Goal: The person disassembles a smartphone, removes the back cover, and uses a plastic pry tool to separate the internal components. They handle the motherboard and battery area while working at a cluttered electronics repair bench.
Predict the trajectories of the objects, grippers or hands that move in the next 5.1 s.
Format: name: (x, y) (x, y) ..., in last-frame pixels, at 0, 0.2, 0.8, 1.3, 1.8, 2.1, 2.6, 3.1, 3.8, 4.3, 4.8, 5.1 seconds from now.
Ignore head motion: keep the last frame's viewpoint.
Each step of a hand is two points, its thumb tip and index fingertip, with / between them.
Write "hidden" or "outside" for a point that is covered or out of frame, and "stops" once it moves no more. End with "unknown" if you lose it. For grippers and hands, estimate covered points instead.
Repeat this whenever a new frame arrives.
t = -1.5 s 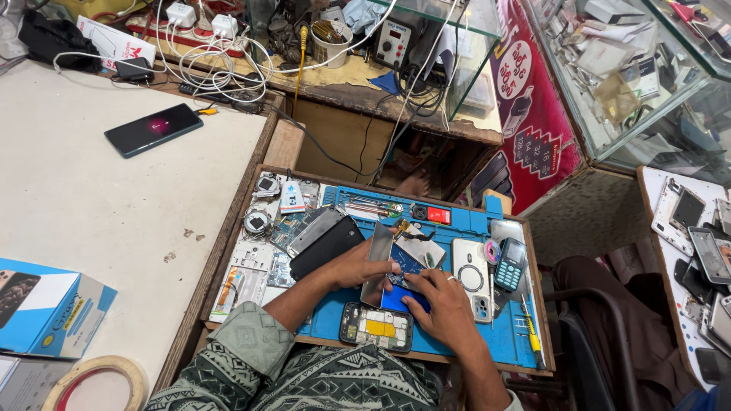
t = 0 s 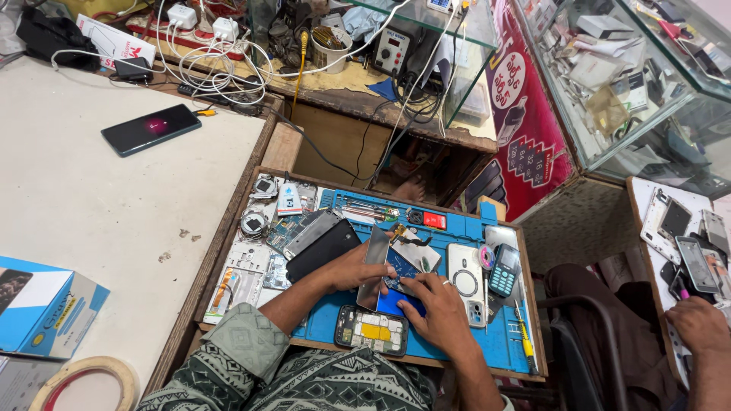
silver rectangular phone panel: (373, 268) (372, 268) (372, 268) (372, 269) (372, 268) (372, 269) (372, 272) (350, 253) (360, 266) (366, 267) stops
left hand: (392, 271)/(391, 236) (392, 271)/(391, 236) (391, 270)/(391, 235) (391, 272)/(390, 236) (389, 272)/(389, 235) (390, 273)/(389, 236) (392, 277)/(392, 243) (362, 262)/(374, 230) (377, 267)/(379, 240) (387, 272)/(388, 236) stops
right hand: (401, 306)/(403, 281) (400, 305)/(402, 280) (400, 305)/(402, 280) (399, 306)/(402, 281) (398, 306)/(402, 281) (401, 303)/(401, 281) (420, 314)/(404, 286) (412, 303)/(411, 282) (414, 298)/(407, 263) (400, 303)/(401, 266) stops

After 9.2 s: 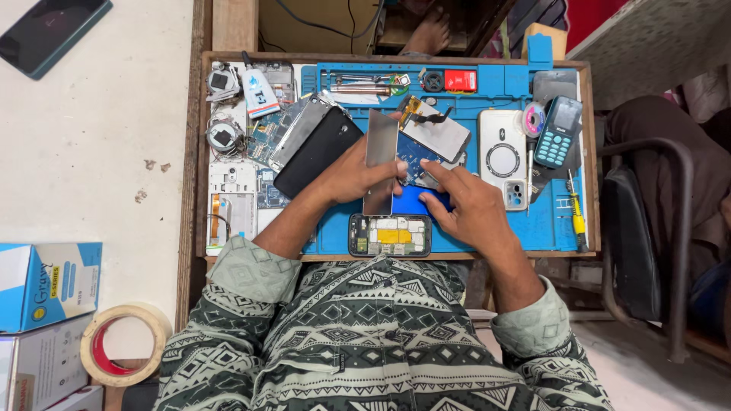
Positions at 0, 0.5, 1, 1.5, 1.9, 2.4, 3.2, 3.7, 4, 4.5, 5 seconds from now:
silver rectangular phone panel: (380, 162) (377, 170) (333, 167) (368, 181) (351, 138) (365, 158) (378, 161) (371, 160) (367, 167) (387, 169) (383, 172)
left hand: (400, 171)/(396, 119) (392, 168)/(396, 130) (342, 173)/(358, 130) (381, 183)/(393, 131) (341, 141)/(362, 90) (382, 167)/(357, 93) (384, 162)/(364, 98) (379, 161)/(376, 119) (374, 164)/(369, 126) (386, 160)/(381, 121) (388, 158)/(383, 119)
right hand: (422, 198)/(424, 162) (426, 196)/(434, 156) (417, 214)/(413, 177) (426, 211)/(423, 175) (441, 199)/(436, 166) (443, 175)/(460, 136) (434, 167)/(453, 132) (433, 166)/(447, 132) (428, 171)/(441, 139) (437, 169)/(454, 142) (436, 167)/(448, 138)

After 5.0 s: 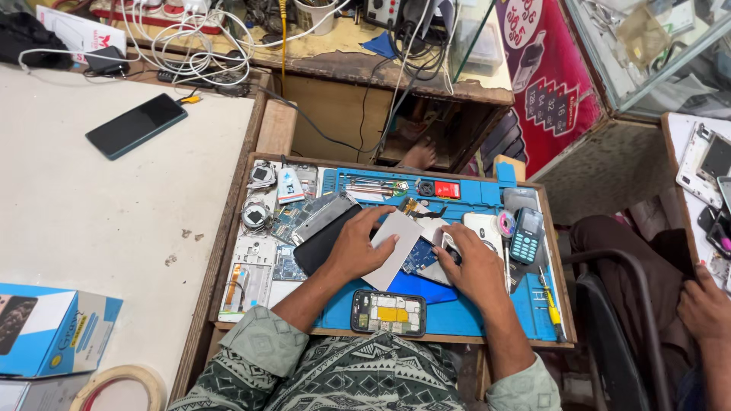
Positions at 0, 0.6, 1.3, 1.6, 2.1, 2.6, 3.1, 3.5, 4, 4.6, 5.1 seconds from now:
left hand: (395, 238)/(393, 207) (396, 239)/(393, 210) (397, 241)/(395, 218) (397, 242)/(395, 219) (399, 250)/(398, 222) (400, 250)/(398, 218) (397, 240)/(395, 211) (399, 241)/(398, 212) (393, 232)/(383, 193) (393, 232)/(394, 211) (392, 230)/(392, 214)

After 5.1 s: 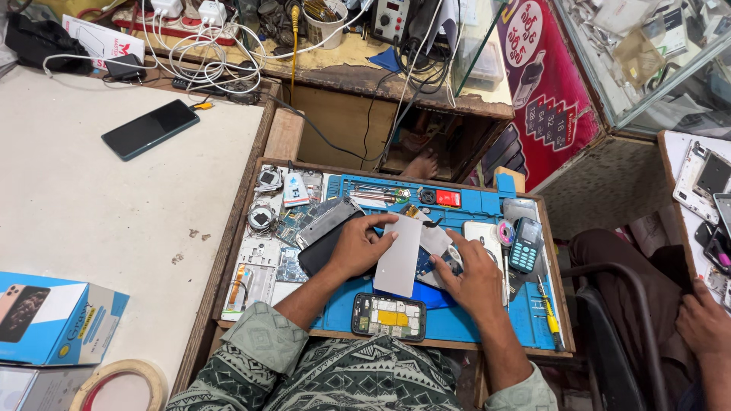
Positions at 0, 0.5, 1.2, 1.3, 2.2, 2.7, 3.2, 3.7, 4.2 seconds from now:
left hand: (394, 236)/(395, 220) (394, 239)/(395, 220) (399, 248)/(399, 223) stops
right hand: (432, 259)/(448, 232) (420, 274)/(425, 248) stops

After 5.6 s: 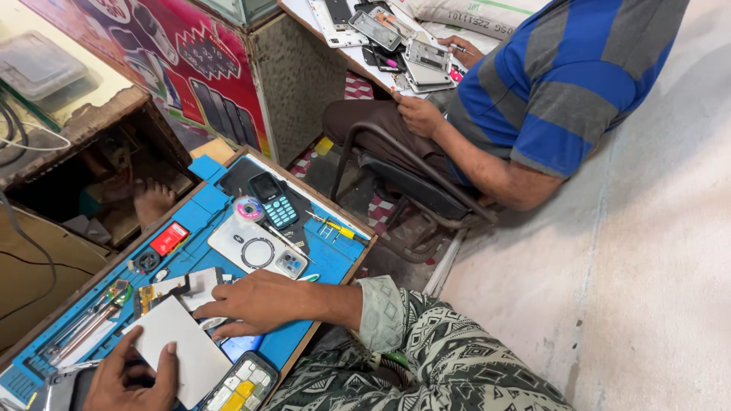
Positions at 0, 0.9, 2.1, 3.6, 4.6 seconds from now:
silver rectangular phone panel: (183, 348) (180, 363) (185, 336) (174, 344) (167, 314)
green and white plastic tool: (308, 279) (308, 279) (293, 323) (192, 307) (209, 282)
left hand: (175, 347)/(137, 330) (140, 357)/(133, 343) (172, 340)/(144, 310) (173, 331)/(166, 321) (161, 318)/(117, 301)
right hand: (217, 342)/(194, 316) (212, 345)/(207, 316) (262, 324)/(256, 346) (177, 338)/(175, 322) (204, 284)/(199, 275)

